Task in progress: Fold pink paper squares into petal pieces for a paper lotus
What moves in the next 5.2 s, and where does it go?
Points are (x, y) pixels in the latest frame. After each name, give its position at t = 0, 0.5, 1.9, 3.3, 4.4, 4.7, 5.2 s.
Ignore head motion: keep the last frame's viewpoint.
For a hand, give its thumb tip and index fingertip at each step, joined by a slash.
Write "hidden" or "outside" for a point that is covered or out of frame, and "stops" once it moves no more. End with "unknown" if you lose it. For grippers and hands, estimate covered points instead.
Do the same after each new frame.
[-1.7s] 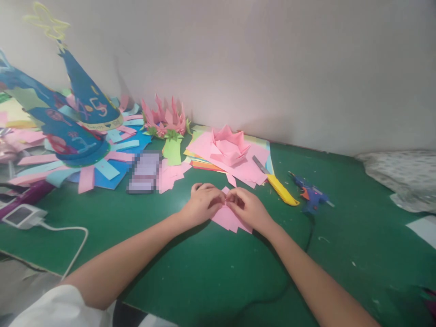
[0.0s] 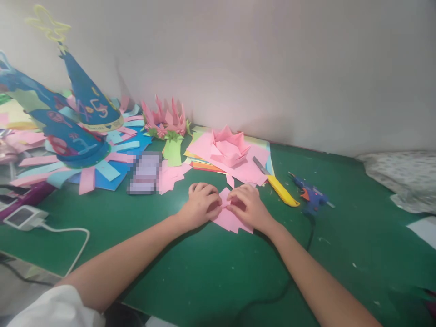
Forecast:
left hand: (220, 208)/(219, 206) (217, 207)/(219, 208) (231, 201)/(225, 203) (222, 202)/(221, 205) stops

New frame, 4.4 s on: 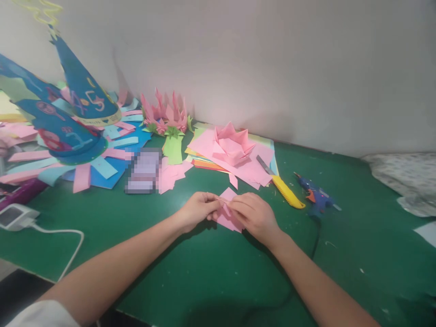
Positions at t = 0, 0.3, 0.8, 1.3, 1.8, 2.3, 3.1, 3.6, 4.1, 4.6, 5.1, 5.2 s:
left hand: (226, 203)/(228, 206) (227, 201)/(228, 203) (225, 203)/(228, 206) (223, 200)/(226, 204) (225, 199)/(226, 204) (226, 200)/(227, 202) (225, 201)/(228, 202) (227, 200)/(229, 203) (222, 195)/(224, 195) (227, 205)/(225, 208) (225, 206)/(224, 208) (223, 206)/(223, 208)
right hand: (233, 209)/(226, 209) (234, 209)/(224, 207) (231, 206)/(230, 210) (230, 206)/(228, 206) (237, 200)/(235, 204) (236, 200)/(235, 205) (232, 201)/(232, 204) (231, 202)/(232, 207) (235, 201)/(233, 201) (231, 205)/(229, 208) stops

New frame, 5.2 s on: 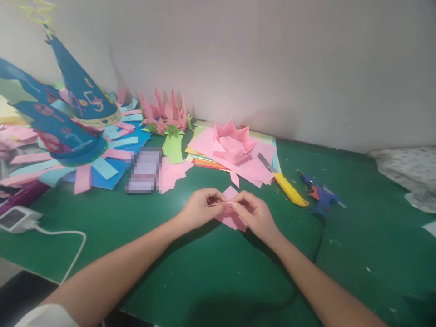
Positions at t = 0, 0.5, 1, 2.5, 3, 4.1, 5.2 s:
right hand: (232, 203)/(233, 210) (233, 204)/(235, 210) (237, 199)/(238, 204) (230, 216)/(226, 215) (230, 211)/(229, 218) (229, 206)/(231, 211) (231, 206)/(229, 209)

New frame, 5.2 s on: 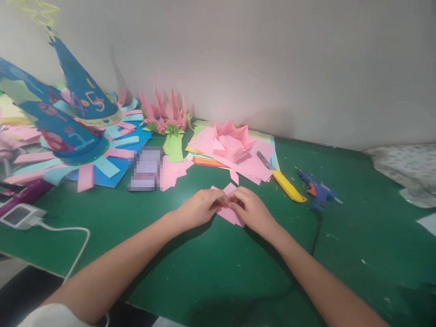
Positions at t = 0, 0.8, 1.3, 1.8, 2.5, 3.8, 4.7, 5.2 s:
small folded pink paper petal: (227, 202) (231, 200) (231, 201) (229, 198) (232, 193) (224, 177) (225, 172) (226, 173)
left hand: (221, 207)/(227, 208) (227, 209)/(227, 215) (231, 208)/(229, 214) (226, 200)/(229, 203) (230, 196)/(226, 192) (215, 183)/(217, 176) (211, 186)/(219, 187) (231, 218)/(239, 211)
right hand: (231, 202)/(229, 206) (238, 198)/(228, 197) (237, 202)/(228, 198) (232, 198)/(227, 198) (239, 190)/(237, 189) (233, 179)/(227, 179) (227, 178)/(224, 177) (232, 186)/(224, 176)

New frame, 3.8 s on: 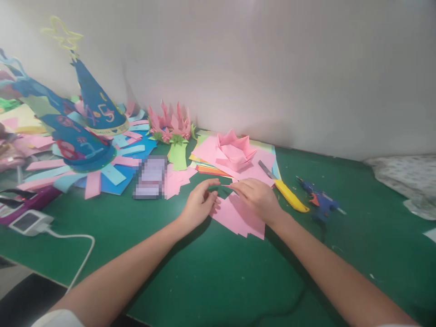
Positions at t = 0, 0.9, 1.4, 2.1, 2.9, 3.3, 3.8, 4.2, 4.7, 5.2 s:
pink paper square: (238, 213) (238, 213) (238, 213) (242, 214) (228, 215) (226, 213) (234, 205) (233, 204) (235, 209) (237, 210)
small stack of pink paper squares: (238, 221) (238, 221) (238, 221) (237, 223) (228, 224) (221, 223) stops
left hand: (218, 192)/(220, 184) (214, 195)/(223, 196) (234, 227)/(242, 220) (228, 215)/(234, 215) (230, 232)/(234, 206) (223, 228)/(225, 207) (224, 203)/(227, 197) (229, 205)/(227, 190) (232, 209)/(231, 210) (235, 211)/(232, 211)
right hand: (236, 188)/(230, 188) (230, 187)/(227, 185) (235, 195)/(227, 184) (248, 189)/(241, 185) (236, 227)/(226, 212) (237, 223)/(227, 216) (245, 213)/(242, 199) (240, 216)/(240, 205) (242, 209)/(246, 214) (240, 208)/(239, 197)

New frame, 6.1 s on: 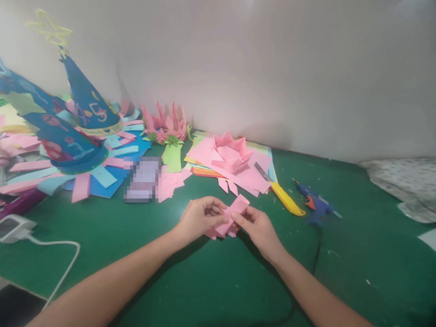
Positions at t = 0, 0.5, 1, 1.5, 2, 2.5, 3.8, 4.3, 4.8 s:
pink paper square: (232, 215) (232, 215) (231, 216) (228, 219) (226, 218) (224, 218) (223, 219) (221, 220) (224, 217)
left hand: (230, 219)/(225, 212) (229, 218)/(219, 216) (226, 219)/(230, 219) (224, 221)/(232, 215) (222, 219)/(230, 217) (220, 218)/(227, 222) (220, 219)/(222, 230) (217, 219)/(223, 225) (222, 215)/(221, 209)
right hand: (232, 213)/(233, 219) (231, 212)/(235, 221) (234, 210)/(237, 221) (237, 206)/(241, 221) (237, 207)/(239, 217) (234, 208)/(237, 218) (237, 208)/(234, 210) (222, 243)/(217, 243) (232, 218)/(224, 206)

